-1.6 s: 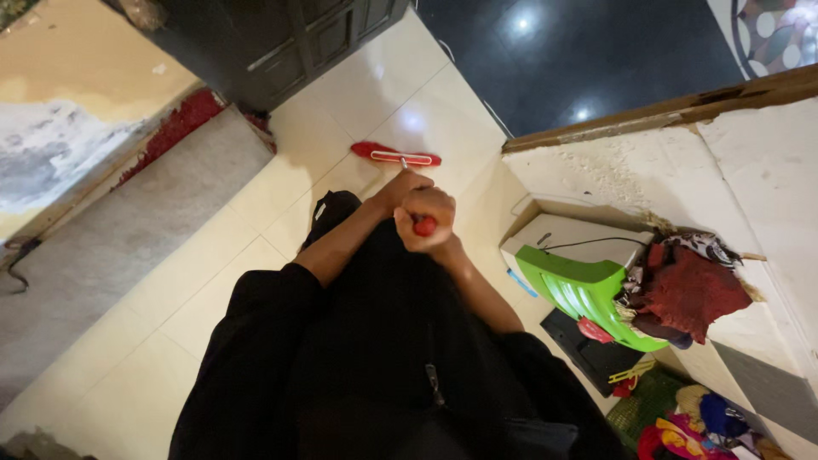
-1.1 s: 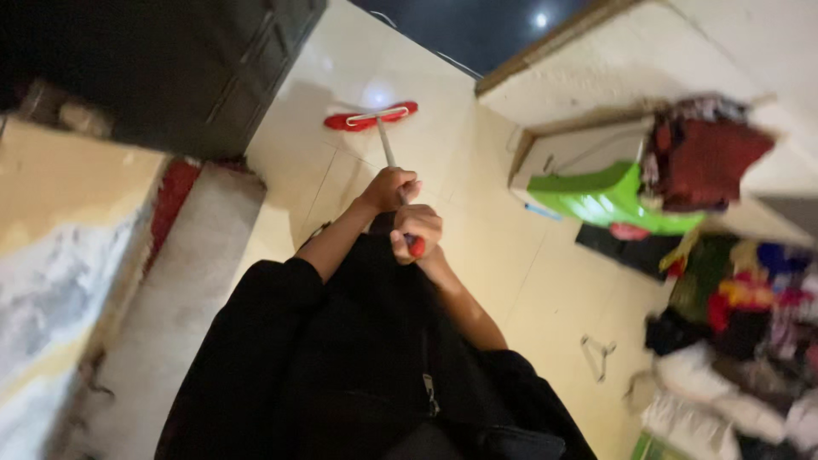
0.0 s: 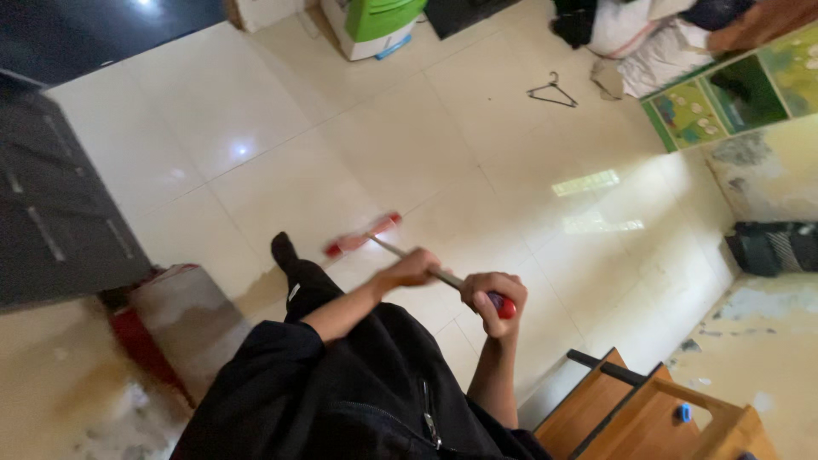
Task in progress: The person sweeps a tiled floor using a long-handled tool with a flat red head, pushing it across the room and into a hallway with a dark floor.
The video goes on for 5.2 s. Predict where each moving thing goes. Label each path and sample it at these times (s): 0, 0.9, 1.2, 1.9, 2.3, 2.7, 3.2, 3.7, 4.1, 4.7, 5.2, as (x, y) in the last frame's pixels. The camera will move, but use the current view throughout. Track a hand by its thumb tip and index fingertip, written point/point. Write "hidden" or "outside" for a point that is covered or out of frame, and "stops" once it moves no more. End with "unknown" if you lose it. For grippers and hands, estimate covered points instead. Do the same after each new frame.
long-handled broom with flat red head: (367, 235) (370, 197) (335, 160) (440, 272) (442, 276) (430, 255) (405, 224) (288, 141) (168, 57) (429, 297) (502, 379)
left hand: (447, 274)/(428, 276) (404, 236)/(393, 234) (379, 208)/(368, 210) (457, 334)/(440, 321) (449, 319)/(435, 310) (426, 291)/(418, 284) (379, 254)/(378, 246) (324, 202)/(316, 196) (265, 165)/(255, 158) (387, 343)/(388, 331) (438, 370)/(439, 366)
right hand: (471, 293)/(469, 297) (429, 252)/(432, 263) (412, 235)/(406, 248) (513, 380)/(495, 387) (506, 361)/(488, 366) (459, 309)/(452, 319) (375, 223)/(374, 233) (297, 188)/(293, 203) (277, 175)/(266, 189) (426, 383)/(408, 391) (441, 364)/(440, 381)

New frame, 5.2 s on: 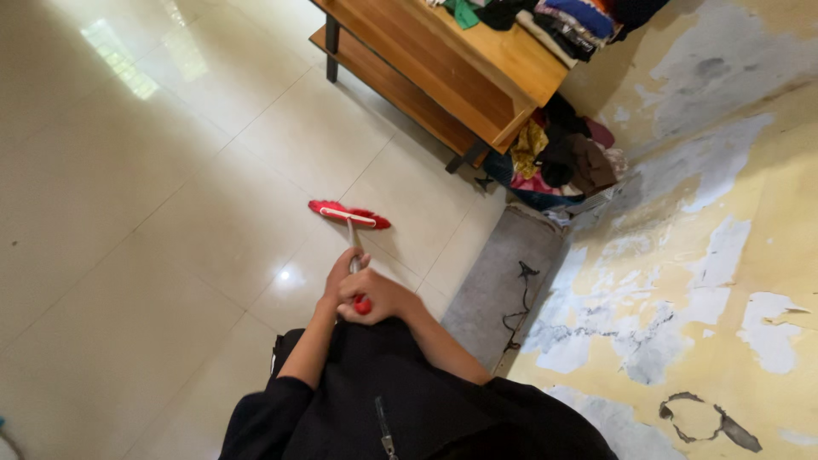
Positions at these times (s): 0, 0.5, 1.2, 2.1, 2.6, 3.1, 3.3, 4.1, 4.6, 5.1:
long-handled broom with flat red head: (349, 217) (325, 232) (141, 457) outside (203, 324) outside outside outside outside outside
left hand: (365, 265)/(361, 263) (338, 274)/(331, 275) (239, 395)/(232, 404) (242, 361)/(232, 373) (268, 297)/(269, 299) (200, 370)/(217, 389) (183, 400)/(202, 420) outside outside outside
right hand: (343, 313)/(359, 308) (290, 339)/(301, 332) outside (200, 352)/(225, 370) (218, 370)/(237, 353) (151, 426)/(191, 404) outside/(164, 440) outside outside outside

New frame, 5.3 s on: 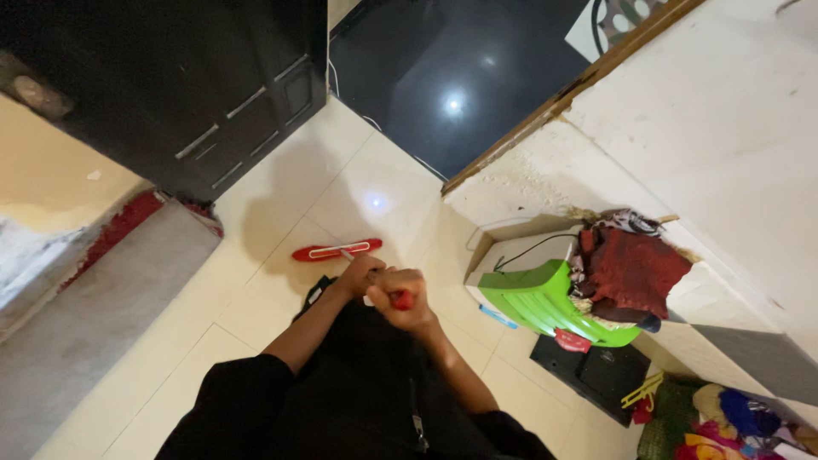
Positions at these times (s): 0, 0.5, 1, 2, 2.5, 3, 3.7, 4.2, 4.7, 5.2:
long-handled broom with flat red head: (341, 250) (336, 176) (315, 144) (329, 77) (317, 243) (327, 249) (345, 133) (350, 89) (345, 118) (396, 367)
left hand: (387, 275)/(372, 277) (373, 221)/(358, 228) (347, 186)/(333, 191) (340, 186)/(335, 182) (358, 290)/(339, 298) (360, 303)/(348, 309) (360, 206)/(350, 210) (370, 188)/(355, 187) (366, 218)/(365, 204) outside/(414, 453)
right hand: (369, 285)/(384, 296) (335, 235)/(360, 246) (290, 155)/(309, 176) (289, 184)/(303, 197) (288, 328)/(300, 338) (303, 356)/(320, 372) (314, 222)/(331, 238) (333, 189)/(346, 200) (334, 232)/(344, 243) outside

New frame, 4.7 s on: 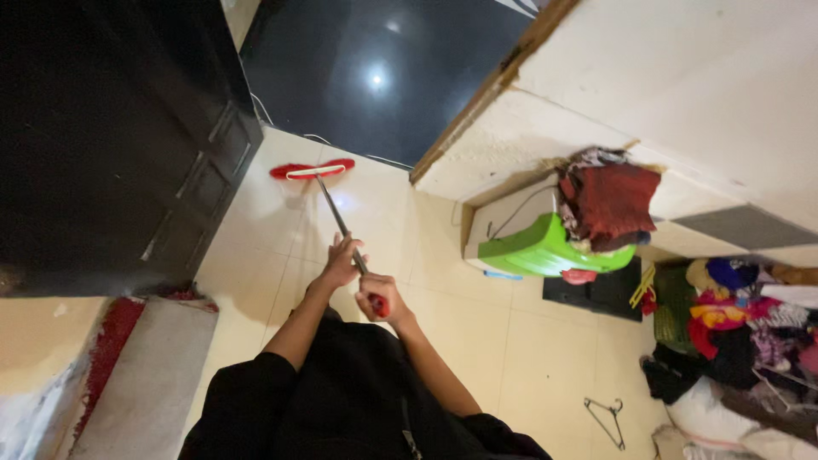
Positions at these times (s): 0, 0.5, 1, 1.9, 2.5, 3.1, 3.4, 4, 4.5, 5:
long-handled broom with flat red head: (317, 172) (466, 393) (515, 459) (366, 223) (293, 147) (203, 294) (223, 255) (284, 151) (311, 188) (329, 128)
left hand: (369, 255)/(362, 242) outside/(503, 453) outside (428, 269)/(408, 268) (361, 221)/(351, 221) (280, 283)/(274, 284) (297, 268)/(286, 276) (309, 209)/(308, 216) (369, 228)/(347, 236) (367, 187)/(356, 197)
right hand: (357, 291)/(371, 297) outside outside (449, 264)/(443, 282) (361, 243)/(364, 256) (216, 283)/(236, 288) (238, 271)/(270, 280) (272, 267)/(291, 267) (328, 230)/(341, 239) (335, 195)/(357, 197)

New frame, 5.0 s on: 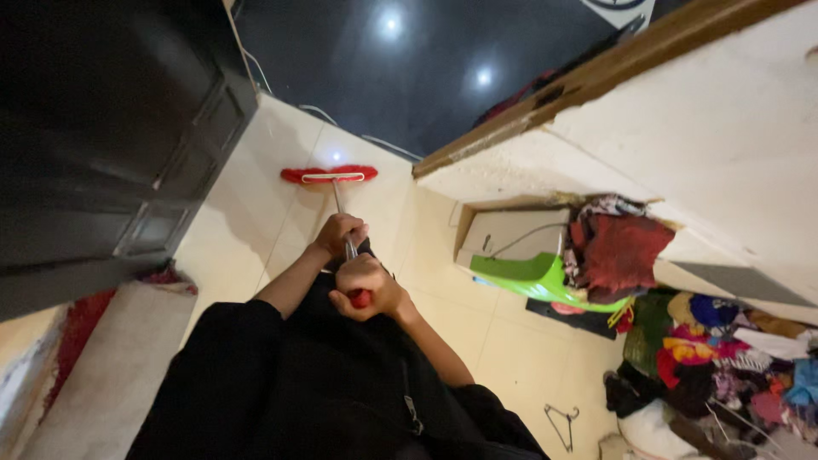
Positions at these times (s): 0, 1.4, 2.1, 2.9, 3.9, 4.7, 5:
long-handled broom with flat red head: (332, 178) (320, 322) outside (345, 445) (303, 230) (290, 186) (277, 150)
left hand: (367, 228)/(353, 235) (335, 369)/(328, 361) outside (380, 446)/(378, 445) (352, 272)/(359, 263) (346, 207)/(342, 196) (336, 199)/(336, 195)
right hand: (330, 293)/(354, 297) outside outside outside (346, 342)/(346, 353) (317, 217)/(325, 234) (330, 231)/(331, 251)

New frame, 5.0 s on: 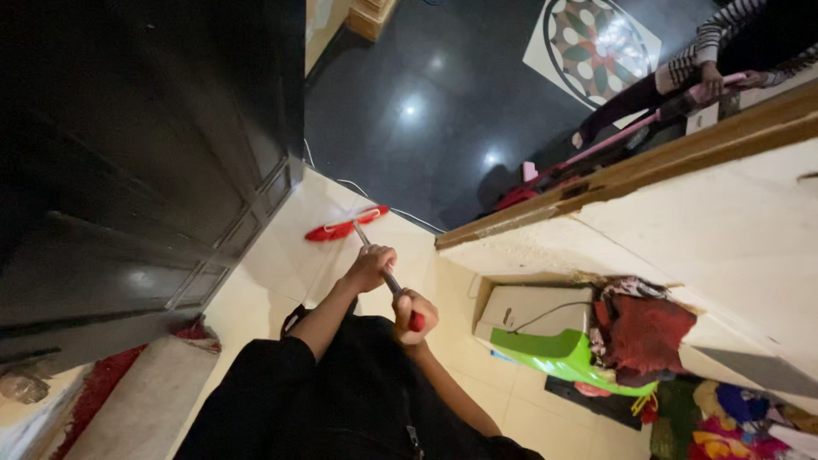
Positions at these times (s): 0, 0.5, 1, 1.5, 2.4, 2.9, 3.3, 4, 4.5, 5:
long-handled broom with flat red head: (353, 222) (312, 277) (295, 306) (341, 226) (340, 266) outside outside outside (320, 409) (383, 250)
left hand: (389, 265)/(389, 262) (358, 343)/(351, 341) (334, 354)/(316, 360) (366, 281)/(354, 289) (335, 360)/(335, 350) outside outside outside (362, 440)/(349, 440) (404, 305)/(406, 305)
right hand: (405, 295)/(402, 313) (341, 416)/(341, 434) (275, 439)/outside (336, 336)/(351, 353) outside outside outside outside outside (438, 347)/(429, 356)

